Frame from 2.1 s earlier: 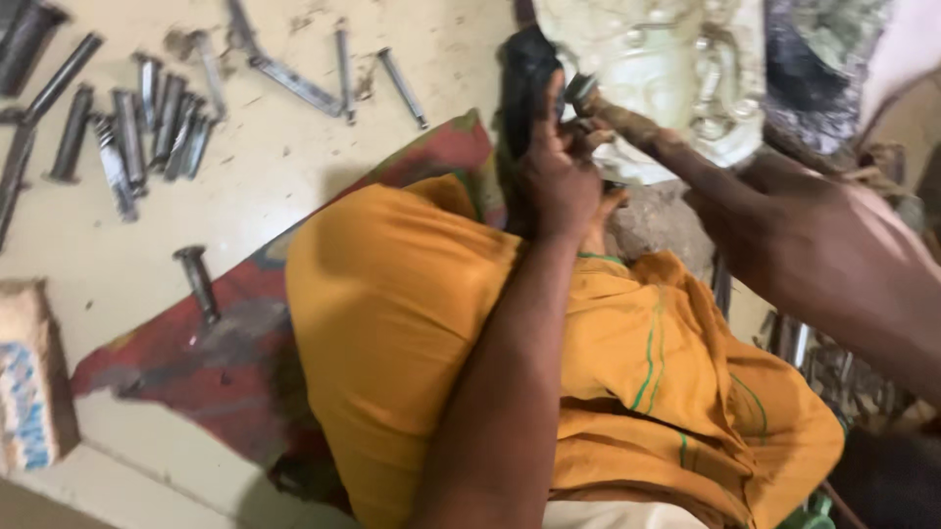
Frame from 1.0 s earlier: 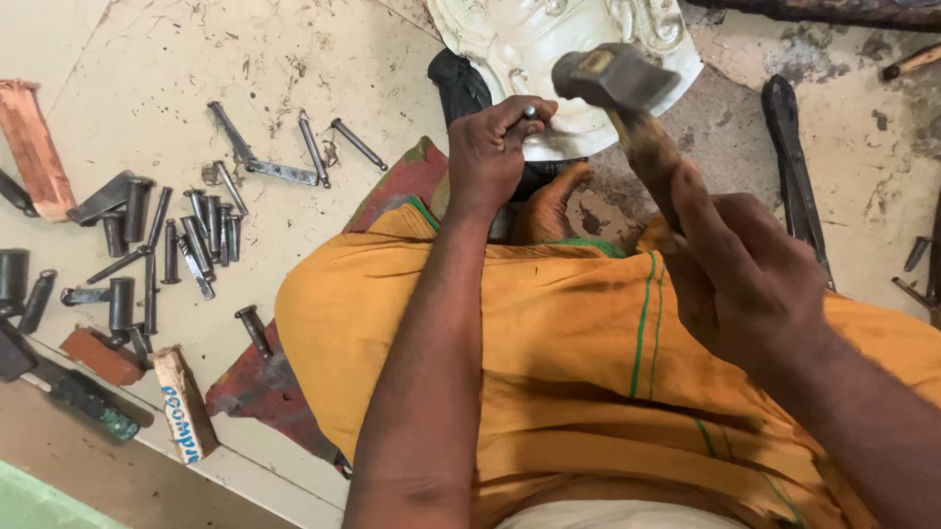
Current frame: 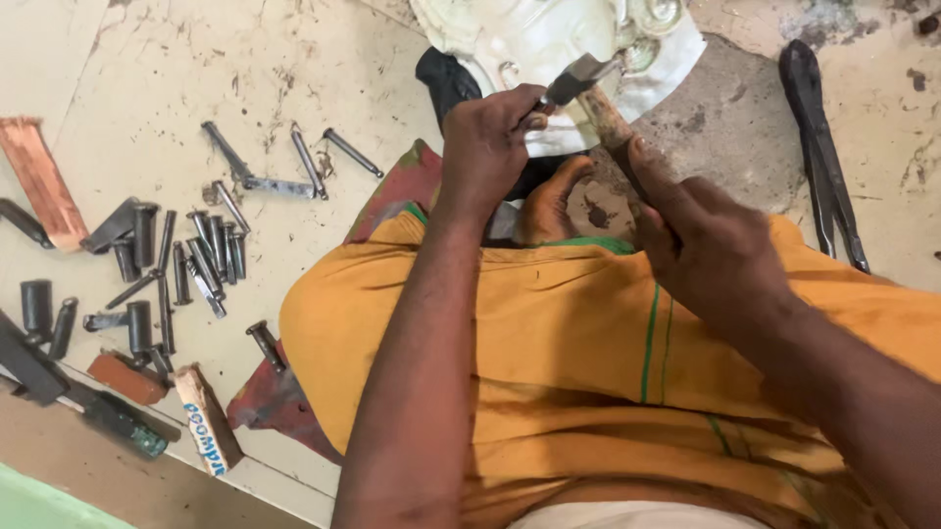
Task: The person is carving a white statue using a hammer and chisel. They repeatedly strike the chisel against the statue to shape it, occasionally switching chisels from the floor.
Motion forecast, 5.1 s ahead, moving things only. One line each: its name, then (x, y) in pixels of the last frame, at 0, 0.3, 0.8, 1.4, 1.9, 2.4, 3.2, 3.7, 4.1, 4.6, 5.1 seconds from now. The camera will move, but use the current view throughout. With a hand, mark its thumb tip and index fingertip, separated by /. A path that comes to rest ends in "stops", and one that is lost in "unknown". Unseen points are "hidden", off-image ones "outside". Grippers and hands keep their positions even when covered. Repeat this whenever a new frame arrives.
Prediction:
wooden-handled hammer: (620, 144) (654, 124) (671, 148) (703, 155) (669, 174) (658, 191) (709, 171) (665, 166) (696, 147) (602, 144) (596, 140)
thin steel chisel: (540, 106) (558, 88) (579, 102) (594, 97) (614, 94) (611, 101) (598, 109) (567, 113) (546, 120) (523, 126) (521, 126)
left hand: (530, 100)/(550, 83) (533, 94)/(559, 75) (540, 109)/(564, 84) (532, 116)/(551, 114) (540, 100)/(544, 118) (537, 113)/(544, 121) (530, 112)/(553, 97) (537, 121)/(549, 96) (525, 127)/(546, 101) (532, 117)/(536, 102) (529, 125)/(540, 108)
right hand: (658, 208)/(645, 153) (671, 185)/(686, 118) (680, 213)/(720, 128) (652, 247)/(690, 184) (640, 243)/(659, 190) (653, 245)/(694, 191) (685, 224)/(732, 171) (650, 234)/(685, 169) (687, 232)/(729, 170) (627, 207)/(609, 137) (647, 218)/(622, 158)

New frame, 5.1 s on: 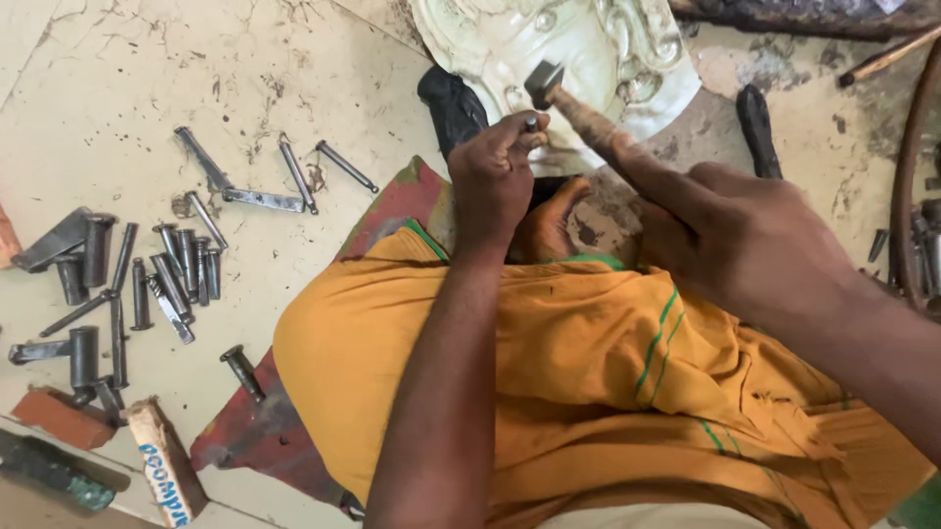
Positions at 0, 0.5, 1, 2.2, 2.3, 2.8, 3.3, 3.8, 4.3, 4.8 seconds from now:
wooden-handled hammer: (610, 144) (596, 125) (577, 137) (657, 247) (647, 235) (661, 185) (680, 119) (707, 27) (761, 175) (813, 141)
thin steel chisel: (531, 126) (529, 122) (525, 133) (206, 297) (190, 304) (207, 262) stops
thick steel chisel with flared head: (243, 373) (243, 373) (243, 373) (243, 373) (243, 373) (243, 373) (192, 370) (254, 207) (635, 72) (634, 80)
white deity face statue: (551, 41) (551, 41) (551, 41) (551, 41) (551, 41) (551, 41) (502, 30) (514, 9) outside outside
left hand: (528, 126)/(541, 110) (528, 118)/(542, 105) (529, 131)/(537, 114) (223, 297)/(208, 289) (216, 308)/(197, 304) (92, 365)/(61, 360) (223, 370)/(192, 351) (281, 230)/(230, 182) (618, 86)/(615, 65) (597, 102)/(604, 81)
right hand: (657, 221)/(636, 163) (640, 202)/(608, 127) (637, 216)/(589, 136) (630, 293)/(645, 269) (622, 289)/(638, 264) (584, 267)/(606, 231) (563, 213)/(605, 157) (664, 3)/outside (738, 211)/(746, 171) (765, 205)/(819, 150)

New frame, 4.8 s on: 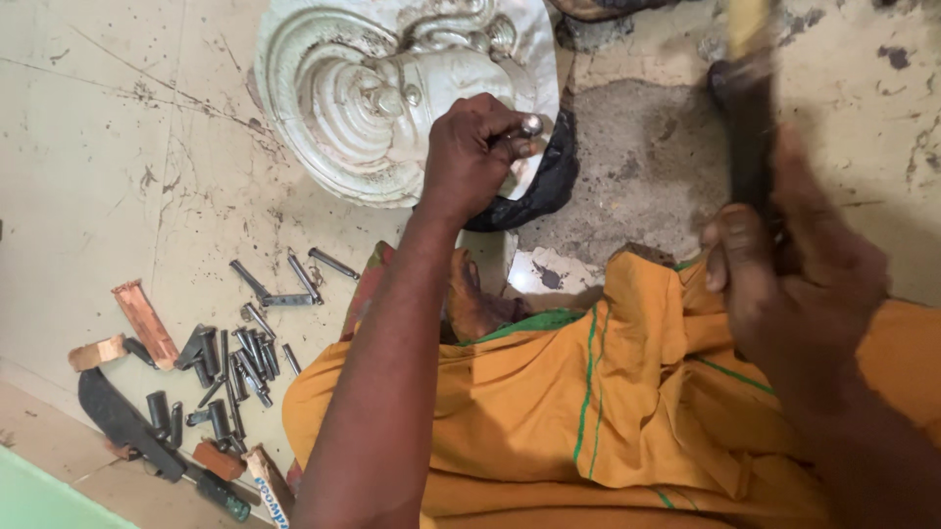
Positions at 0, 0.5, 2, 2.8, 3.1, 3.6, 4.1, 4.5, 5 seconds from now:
wooden-handled hammer: (750, 125) (698, 190) (628, 192) (697, 175) (701, 158) (731, 161) (709, 171) (674, 175) (682, 151)
thick steel chisel with flared head: (525, 129) (527, 130) (529, 136) (533, 134) (517, 110) (541, 129) (531, 144) stops
left hand: (532, 145)/(530, 124) (526, 145)/(521, 126) (529, 148)/(520, 130) (522, 158)/(512, 147) (510, 132)/(520, 115) (524, 151)/(531, 124) (517, 146)/(509, 135) (523, 154)/(519, 140) (519, 160)/(519, 140)
right hand: (721, 218)/(755, 137) (662, 239)/(685, 162) (656, 245)/(673, 165) (662, 243)/(685, 177) (682, 244)/(726, 161) (695, 236)/(717, 181) (686, 224)/(708, 167) (643, 251)/(661, 182) (658, 247)/(661, 208)

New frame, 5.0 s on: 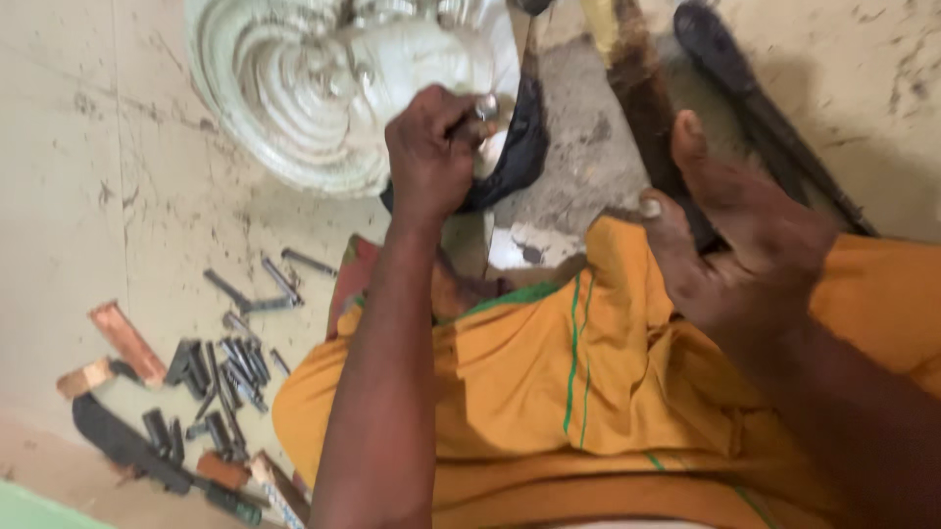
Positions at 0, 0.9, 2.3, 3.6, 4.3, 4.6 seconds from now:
wooden-handled hammer: (644, 103) (736, 17) (529, 73) (461, 155) (435, 196) (447, 161)
thick steel chisel with flared head: (482, 110) (307, 219) (356, 241) (402, 211) (408, 215) (408, 207)
left hand: (481, 136)/(477, 114) (331, 207)/(321, 199) (355, 237)/(357, 228) (409, 221)/(394, 213) (408, 208)/(397, 204) (413, 203)/(397, 198)
right hand: (632, 208)/(630, 167) (668, 91)/(684, 8) (539, 143)/(546, 84) (508, 243)/(481, 180) (511, 232)/(477, 195) (547, 200)/(507, 160)

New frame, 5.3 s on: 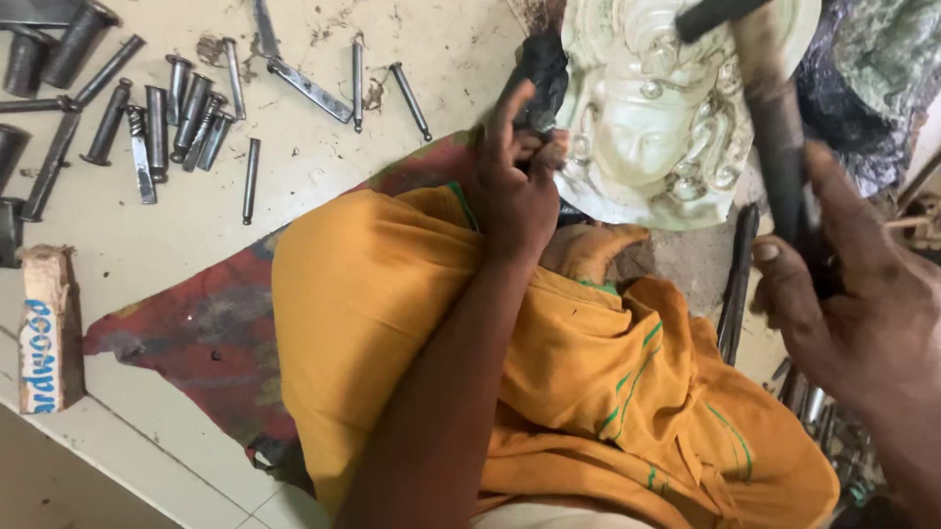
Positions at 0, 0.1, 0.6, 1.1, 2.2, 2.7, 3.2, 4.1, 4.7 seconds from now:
wooden-handled hammer: (775, 125) (747, 139) (878, 52) (640, 126) (714, 23) (632, 121) (646, 119) (670, 115) (857, 280)
left hand: (556, 149)/(543, 109) (550, 145)/(539, 105) (565, 151)/(530, 95) (571, 145)/(531, 95) (560, 151)/(531, 109) (561, 143)/(532, 94) (562, 155)/(539, 102) (559, 151)/(536, 104) (543, 130)/(530, 92)
right hand: (767, 233)/(807, 157) (759, 254)/(791, 176) (749, 195)/(756, 133) (738, 209)/(739, 152) (718, 200)/(723, 150) (714, 210)/(715, 167) (716, 217)/(719, 180) (723, 225)/(717, 175) (767, 315)/(770, 282)

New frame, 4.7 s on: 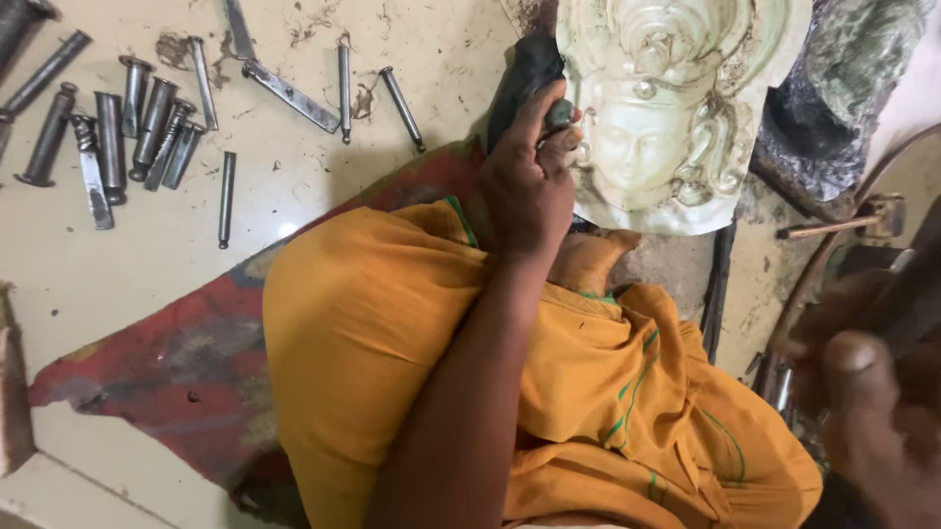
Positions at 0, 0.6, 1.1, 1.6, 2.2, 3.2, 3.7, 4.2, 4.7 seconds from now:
wooden-handled hammer: (904, 301) (697, 237) (768, 215) (674, 196) (699, 195) (823, 221) (767, 260) (667, 218) (709, 236)
thick steel chisel with flared head: (560, 116) (605, 161) (598, 154) (598, 150) (583, 151) (570, 113) (601, 172) (597, 162) (593, 170)
left hand: (571, 125)/(561, 84) (602, 167)/(617, 148) (613, 160)/(607, 140) (613, 147)/(614, 135) (592, 150)/(600, 138) (582, 142)/(591, 135) (577, 170)/(610, 155) (611, 160)/(605, 150) (594, 168)/(598, 156)
right hand: (809, 332)/(808, 298) (702, 319)/(734, 275) (757, 309)/(759, 266) (711, 304)/(710, 249) (743, 293)/(729, 229) (808, 311)/(848, 254) (725, 327)/(778, 289) (682, 322)/(690, 260) (723, 318)/(721, 238)

